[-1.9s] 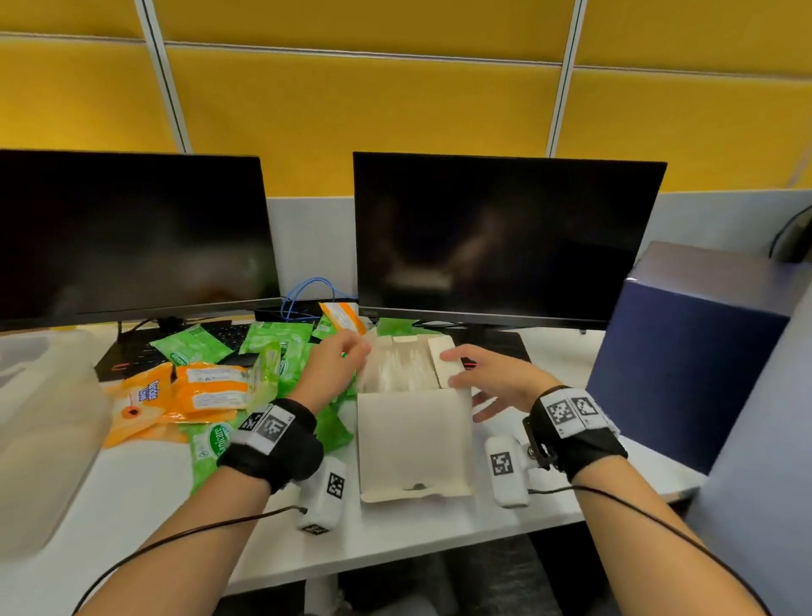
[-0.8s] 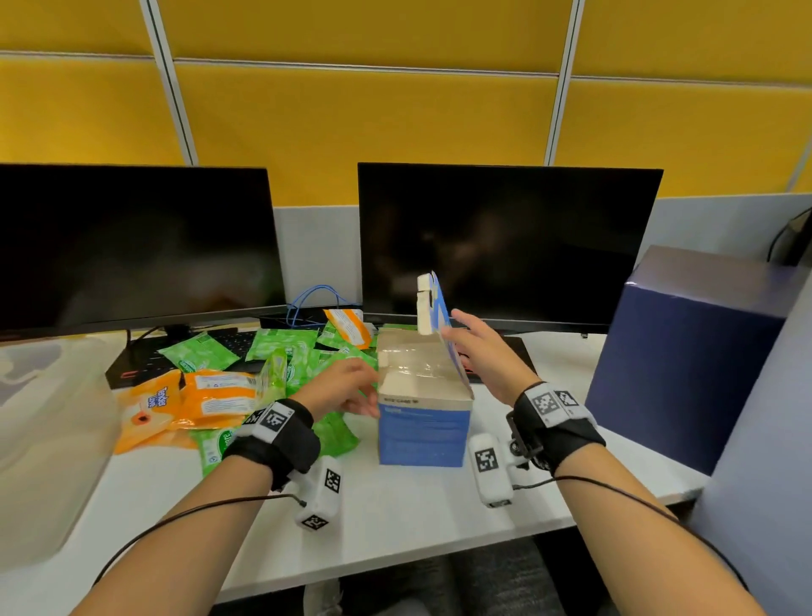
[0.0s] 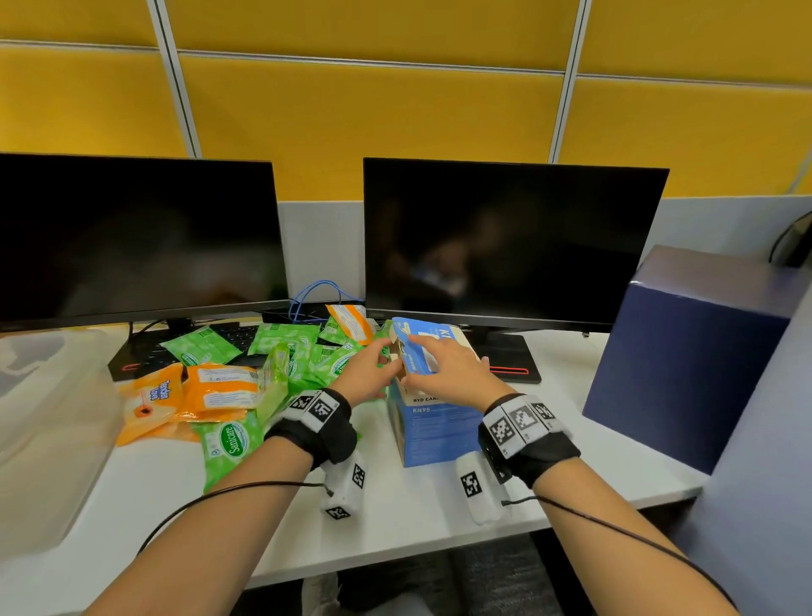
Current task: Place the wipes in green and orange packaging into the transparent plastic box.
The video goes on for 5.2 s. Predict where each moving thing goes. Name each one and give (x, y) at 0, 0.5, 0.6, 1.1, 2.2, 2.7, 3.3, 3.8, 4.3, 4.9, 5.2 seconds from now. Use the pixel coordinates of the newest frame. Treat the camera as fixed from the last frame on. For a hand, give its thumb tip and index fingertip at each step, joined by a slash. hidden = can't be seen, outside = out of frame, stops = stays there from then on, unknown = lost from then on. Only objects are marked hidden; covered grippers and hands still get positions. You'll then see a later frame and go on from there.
left hand: (404, 357)/(398, 340) (386, 349)/(392, 353) (393, 348)/(393, 354) (391, 353)/(395, 353) (392, 363)/(392, 356) (395, 357)/(388, 352) (394, 352)/(392, 352) (397, 353)/(397, 346) (400, 354)/(397, 349) (398, 356)/(396, 352) (385, 352)/(394, 350)
right hand: (399, 374)/(409, 332) (402, 383)/(403, 344) (400, 386)/(402, 348) (408, 361)/(401, 344) (385, 347)/(382, 323) (391, 345)/(387, 332) (410, 354)/(399, 332) (436, 343)/(445, 324) (425, 346)/(446, 326) (428, 345)/(446, 329) (408, 355)/(436, 329)

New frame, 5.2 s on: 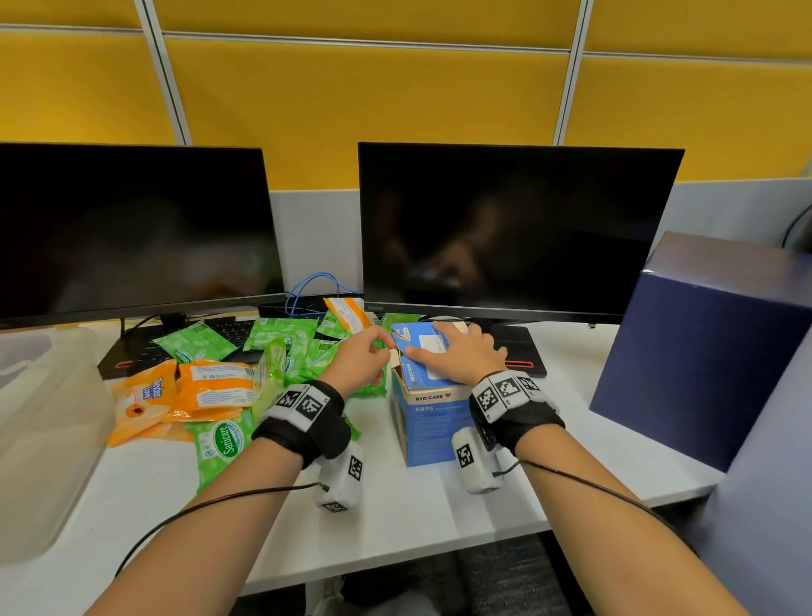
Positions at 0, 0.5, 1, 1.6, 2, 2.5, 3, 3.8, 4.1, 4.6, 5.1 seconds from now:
blue KN95 mask box: (436, 398) (435, 398) (436, 398) (437, 397) (439, 395) (441, 394) (445, 394) (481, 379) stops
transparent plastic box: (44, 432) (44, 432) (44, 432) (44, 432) (44, 432) (44, 432) (44, 432) (44, 432) outside outside (6, 429)
green Sanicare wipes pack: (223, 447) (223, 447) (223, 447) (223, 447) (223, 447) (223, 447) (223, 447) (223, 447) (223, 447) (193, 444) (157, 376)
left hand: (384, 348)/(393, 346) (388, 350)/(389, 349) (405, 346)/(394, 346) (397, 349)/(392, 341) (399, 351)/(390, 343) (396, 351)/(398, 352) (402, 327)/(434, 344) (274, 339)/(239, 309) (46, 447)/(9, 450) (39, 446)/(32, 449) (33, 398)/(35, 438)
right hand: (408, 351)/(437, 323) (401, 353)/(408, 322) (393, 371)/(401, 352) (418, 345)/(415, 329) (444, 344)/(460, 321) (445, 346)/(457, 324) (425, 350)/(429, 326) (353, 343)/(358, 311) (235, 377)/(240, 351) (190, 485)/(210, 419) (173, 360)/(194, 363)

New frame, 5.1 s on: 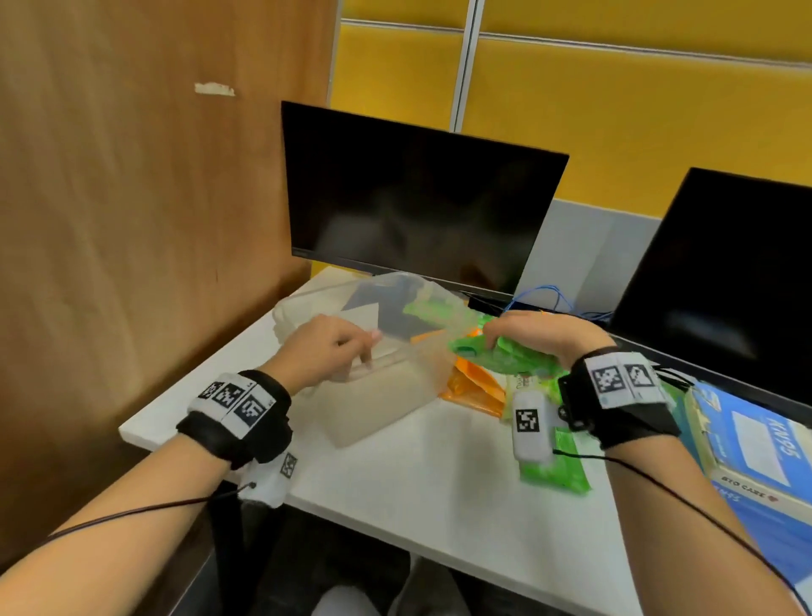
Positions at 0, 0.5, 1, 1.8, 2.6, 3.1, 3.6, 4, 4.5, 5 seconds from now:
green Sanicare wipes pack: (505, 356) (349, 363) (335, 402) (348, 413) (348, 413) (348, 413) (348, 413) (348, 413) (348, 413) hidden
lime green wipes pack: (518, 394) (518, 394) (518, 394) (524, 376) (337, 345) (340, 379) (346, 386) (346, 386) (346, 386) hidden
green Sanicare wipes pack: (547, 374) (547, 374) (547, 374) (547, 374) (547, 374) (547, 374) (538, 378) (540, 373) (430, 288) (339, 353)
left hand: (378, 331)/(369, 363) (306, 325)/(302, 294) (304, 323)/(303, 291) (310, 312)/(320, 279) (304, 317)/(334, 282) (303, 316)/(338, 281) (309, 311)/(338, 280) (309, 313)/(337, 280) (311, 312)/(332, 279) (323, 325)/(319, 319)
right hand: (487, 340)/(492, 346) (328, 351)/(350, 333) (360, 357)/(356, 341) (514, 381)/(534, 382) (353, 336)/(362, 331) (344, 345)/(350, 339) (525, 384)/(544, 366) (538, 384)/(545, 373) (446, 285)/(452, 275) (346, 349)/(357, 345)

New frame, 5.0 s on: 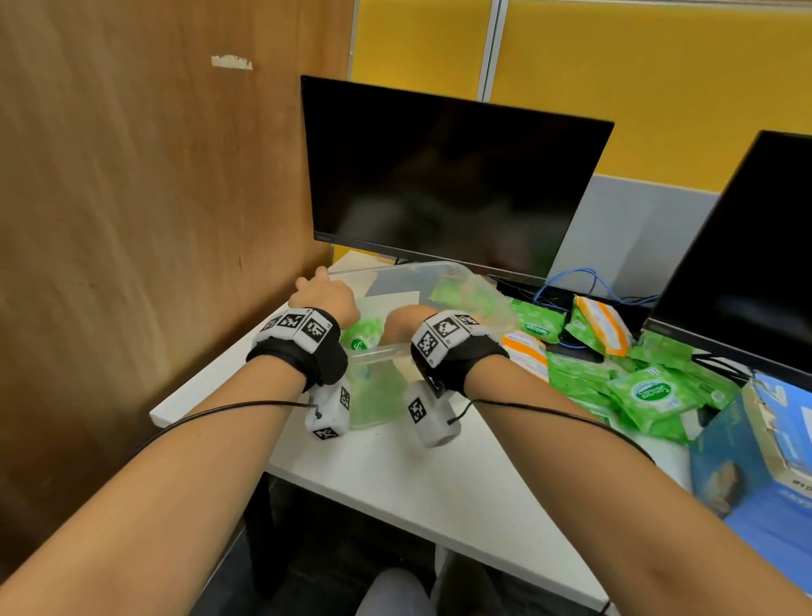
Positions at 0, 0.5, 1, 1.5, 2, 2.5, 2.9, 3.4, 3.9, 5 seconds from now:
transparent plastic box: (412, 340) (412, 341) (410, 343) (412, 342) (414, 342) (419, 345) (432, 347) stops
green Sanicare wipes pack: (577, 377) (577, 377) (577, 377) (568, 374) (566, 374) (585, 272) (398, 310) (387, 340) (393, 356) (393, 353)
green Sanicare wipes pack: (599, 414) (599, 414) (599, 414) (599, 414) (599, 414) (599, 414) hidden hidden hidden (575, 280)
left hand: (347, 311)/(343, 305) (340, 332)/(331, 299) (333, 297)/(340, 266) (334, 299)/(339, 268) (335, 299)/(340, 268) (342, 301)/(350, 267) (358, 258)/(353, 271) (386, 325)/(381, 311) (398, 342)/(383, 330) (382, 326)/(383, 326)
right hand: (371, 336)/(383, 332) (384, 345)/(388, 339) (559, 319)/(550, 300) (545, 388)/(579, 373) (564, 391)/(585, 378) (569, 268)/(558, 263) (386, 306)/(397, 308) (390, 351)/(399, 338) (450, 303)/(450, 310) (557, 256)/(533, 260)

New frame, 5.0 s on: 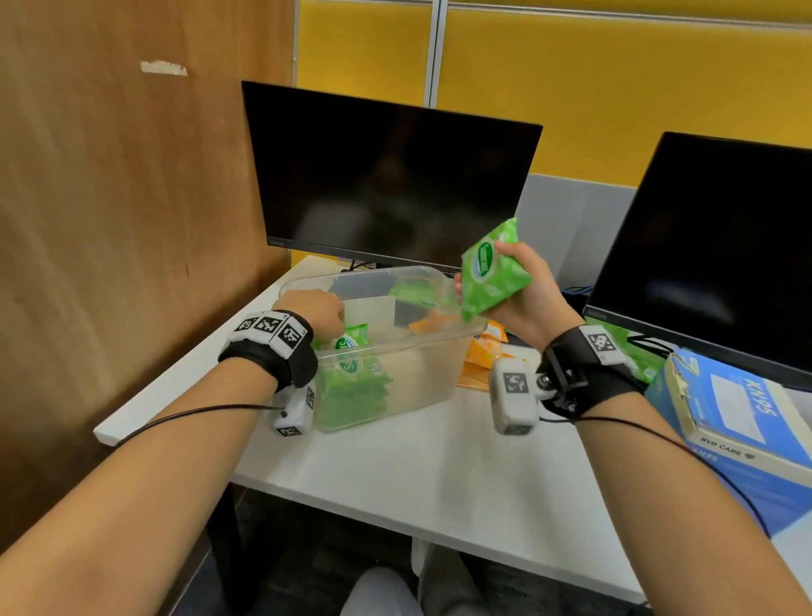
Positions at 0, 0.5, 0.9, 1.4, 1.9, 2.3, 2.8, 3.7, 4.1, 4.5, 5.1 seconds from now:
green Sanicare wipes pack: (491, 268) (340, 334) (337, 341) (344, 340) (352, 337) (357, 338) (354, 336) hidden hidden hidden hidden
green Sanicare wipes pack: (583, 373) (583, 373) (583, 373) (583, 373) (579, 372) (546, 354) (394, 271) (358, 333) stops
green Sanicare wipes pack: hidden hidden hidden hidden hidden hidden (554, 378) (554, 378) (550, 375) (553, 375) (428, 278)
left hand: (337, 326)/(338, 327) (338, 306)/(342, 300) (348, 331)/(349, 324) (372, 330)/(367, 321) (376, 330)/(377, 321) (378, 330)/(379, 323) (355, 272)/(354, 259) (377, 311)/(356, 305) (379, 312)/(357, 309) (380, 313)/(356, 309) (350, 292)/(353, 296)
right hand: (492, 250)/(474, 255) (348, 325)/(359, 325) (334, 350)/(354, 341) (472, 271)/(467, 271) (549, 382)/(586, 360) (533, 355)/(559, 338) (369, 266)/(401, 268) (435, 288)/(435, 284) (522, 371)/(574, 376) (534, 372)/(553, 376) (408, 253)/(404, 265)

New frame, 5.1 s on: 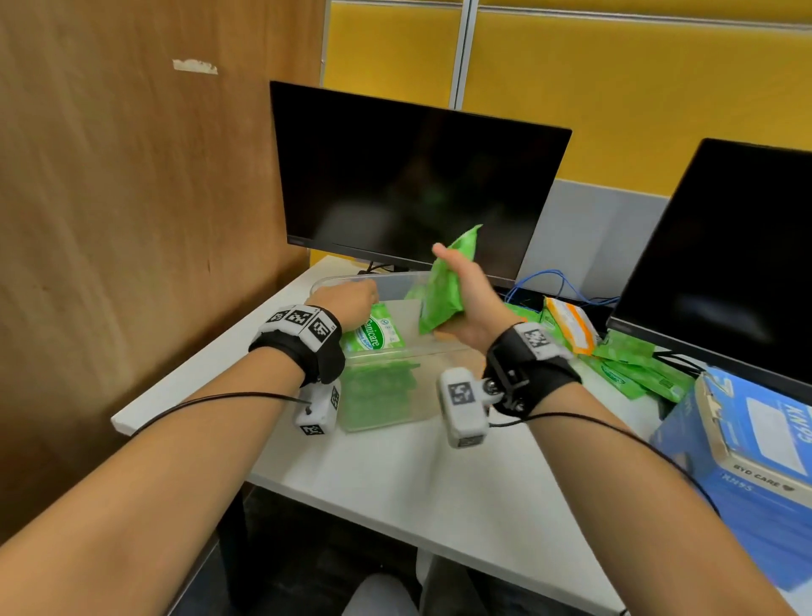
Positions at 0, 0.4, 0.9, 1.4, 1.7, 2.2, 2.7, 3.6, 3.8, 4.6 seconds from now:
green Sanicare wipes pack: (447, 282) (359, 329) (369, 334) (382, 326) (382, 318) stops
green Sanicare wipes pack: (523, 315) (523, 315) (523, 315) (509, 311) (503, 310) (494, 307) (495, 302) (454, 270) (437, 316) (431, 371)
left hand: (366, 293)/(369, 298) (362, 255)/(365, 272) (390, 285)/(384, 291) (399, 299)/(381, 301) (401, 290)/(383, 294) (407, 286)/(388, 294) (409, 289)/(391, 295) (409, 290)/(391, 285) stops
right hand: (427, 255)/(421, 268) (357, 296)/(364, 297) (366, 316)/(377, 310) (508, 289)/(505, 280) (508, 278)/(497, 286) (509, 316)/(523, 300) (516, 308)/(533, 320) (466, 260)/(469, 242) (442, 312)/(437, 293) (445, 351)/(439, 333)

